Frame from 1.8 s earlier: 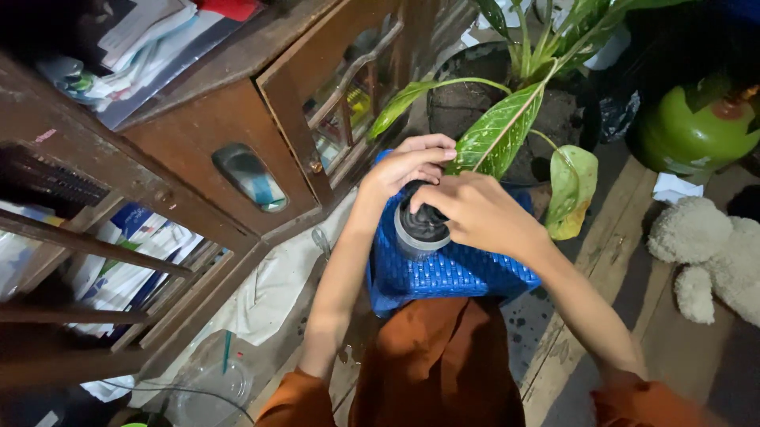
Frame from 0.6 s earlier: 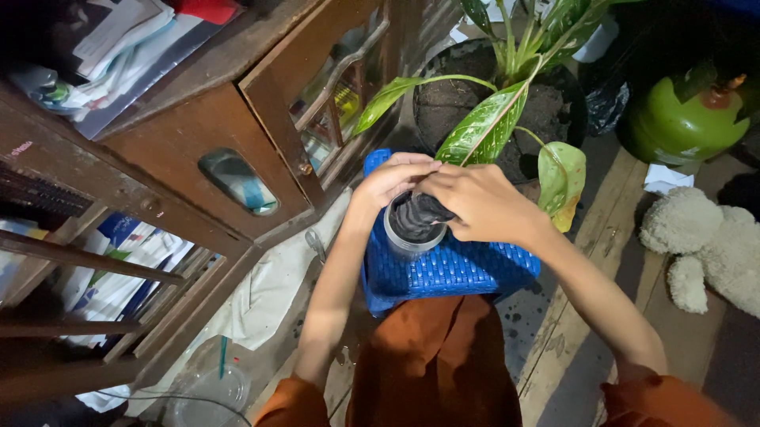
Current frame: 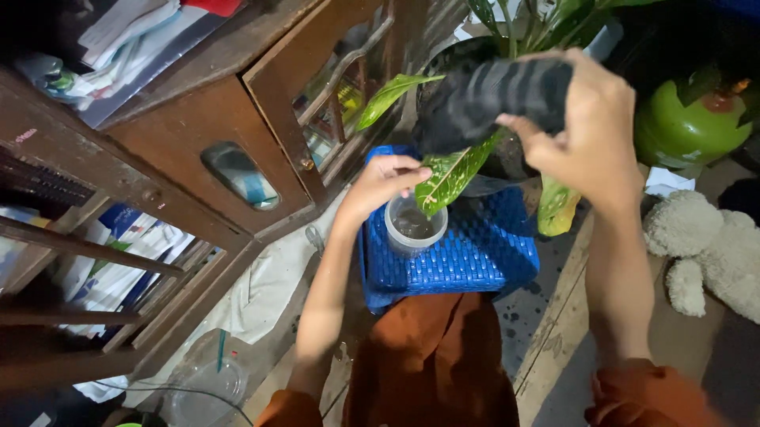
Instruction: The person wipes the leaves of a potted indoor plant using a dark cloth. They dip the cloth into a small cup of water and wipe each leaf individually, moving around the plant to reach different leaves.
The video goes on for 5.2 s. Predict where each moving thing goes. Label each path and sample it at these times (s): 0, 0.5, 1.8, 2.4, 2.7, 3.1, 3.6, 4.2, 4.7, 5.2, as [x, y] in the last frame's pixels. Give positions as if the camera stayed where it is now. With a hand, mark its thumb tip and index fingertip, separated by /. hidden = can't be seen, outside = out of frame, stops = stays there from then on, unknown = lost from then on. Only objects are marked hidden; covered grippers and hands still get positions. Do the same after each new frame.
dark striped cloth: [493, 101] [572, 50] [541, 97] [543, 119] [539, 111] [622, 121] [534, 115] [535, 104] [523, 86] [523, 105]
left hand: [426, 177]/[427, 175] [425, 184]/[426, 187] [418, 184]/[420, 186] [421, 182]/[425, 183] [420, 183]/[425, 180] [413, 173]/[422, 178] [417, 196]/[436, 159] [402, 134]/[450, 145] [415, 147]/[432, 139] [413, 180]/[432, 165]
right hand: [512, 121]/[512, 76] [582, 62]/[613, 33] [546, 113]/[563, 90] [553, 126]/[566, 110] [546, 124]/[568, 112] [620, 152]/[684, 149] [547, 120]/[573, 128] [544, 113]/[586, 119] [523, 90]/[590, 81] [527, 121]/[591, 117]

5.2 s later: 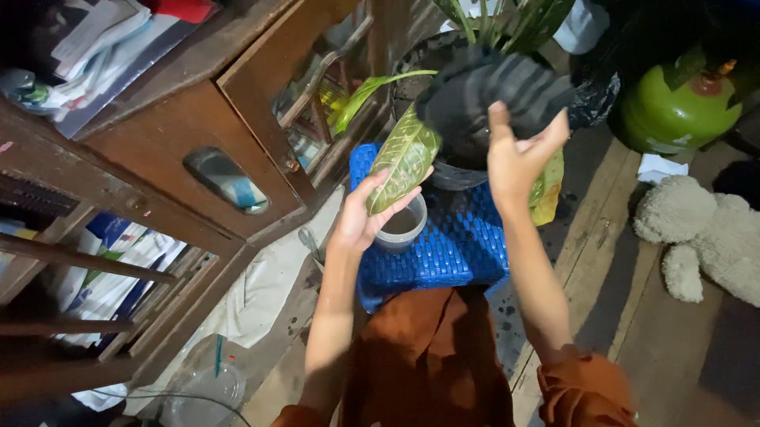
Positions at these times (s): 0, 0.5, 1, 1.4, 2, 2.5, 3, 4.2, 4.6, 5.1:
dark striped cloth: [493, 97] [510, 64] [483, 113] [428, 162] [429, 163] [401, 185] [380, 202] [493, 74] [516, 79] [417, 160]
left hand: [384, 174]/[405, 160] [391, 181]/[414, 173] [373, 170]/[406, 175] [373, 184]/[391, 184] [371, 183]/[385, 192] [380, 186]/[384, 193] [385, 187]/[386, 192] [374, 171]/[404, 172] [374, 173]/[403, 172] [378, 169]/[399, 178]
right hand: [497, 113]/[559, 107] [515, 77]/[577, 69] [492, 100]/[508, 85] [445, 158]/[453, 144] [438, 161]/[461, 145] [384, 226]/[422, 136] [367, 199]/[384, 160] [468, 68]/[499, 58] [495, 58]/[518, 59] [381, 149]/[430, 138]

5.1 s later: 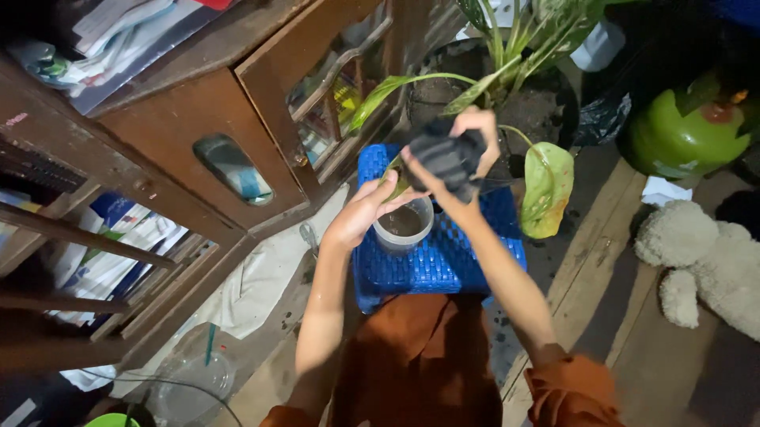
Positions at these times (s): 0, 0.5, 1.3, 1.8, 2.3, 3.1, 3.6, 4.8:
dark striped cloth: [446, 158] [456, 142] [472, 168] [484, 238] [469, 242] [465, 250] stops
left hand: [396, 168]/[416, 178] [404, 173]/[428, 184] [402, 176]/[428, 187] [396, 176]/[422, 178] [403, 187]/[422, 178] [396, 170]/[418, 168] [410, 204]/[410, 155] [446, 154]/[445, 143]
right hand: [403, 147]/[453, 139] [428, 115]/[472, 131] [448, 149]/[481, 151] [473, 231]/[488, 221] [460, 276]/[469, 217] [517, 178]/[525, 176] [466, 177]/[473, 177] [486, 246]/[491, 252]

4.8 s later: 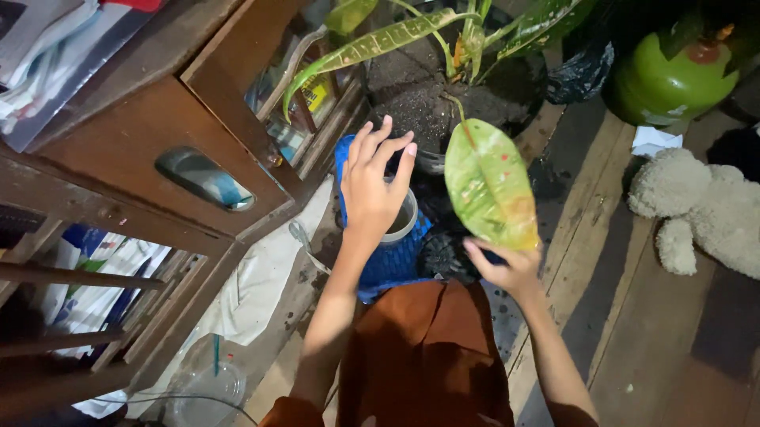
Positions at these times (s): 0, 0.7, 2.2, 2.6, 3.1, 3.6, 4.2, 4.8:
leafy plant in black pot: [458, 81] [452, 76] [467, 97] [466, 92] [463, 95] [464, 92] [473, 115] [476, 132]
left hand: [414, 148]/[412, 136] [401, 149]/[407, 142] [412, 129]/[346, 87] [415, 131]/[340, 109] [411, 117]/[352, 107] [400, 133]/[371, 110] [398, 165]/[394, 127] [384, 165]/[391, 132]
right hand: [471, 236]/[475, 242] [493, 208]/[486, 174] [445, 170]/[459, 169] [453, 169]/[482, 147] [488, 166]/[514, 157] [483, 157]/[488, 180] [483, 212]/[472, 216] [511, 208]/[497, 210]

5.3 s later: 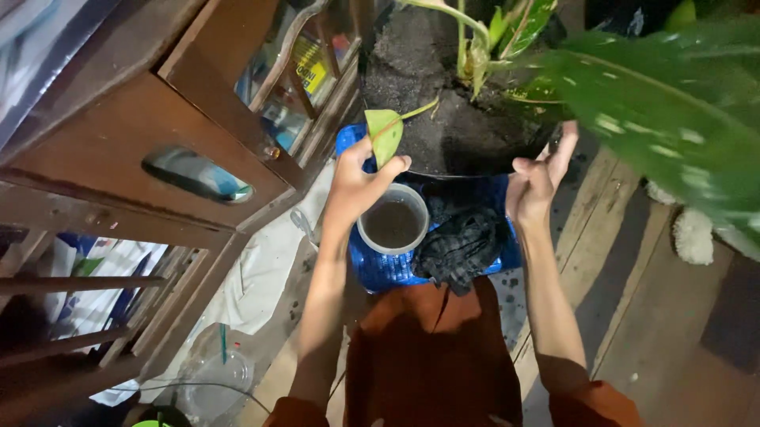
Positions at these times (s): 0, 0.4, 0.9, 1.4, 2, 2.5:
leafy plant in black pot: [468, 85] [498, 129] [509, 119] [498, 64] [490, 76] [498, 73]
left hand: [412, 164]/[399, 155] [413, 182]/[413, 147] [418, 162]/[414, 144] [417, 103]/[417, 93] [429, 131]/[422, 120] [419, 115]/[394, 60]
right hand: [512, 164]/[563, 116] [505, 241]/[521, 245] [513, 231]/[514, 230] [502, 167]/[540, 166] [535, 155]/[559, 158] [532, 153]/[594, 108]

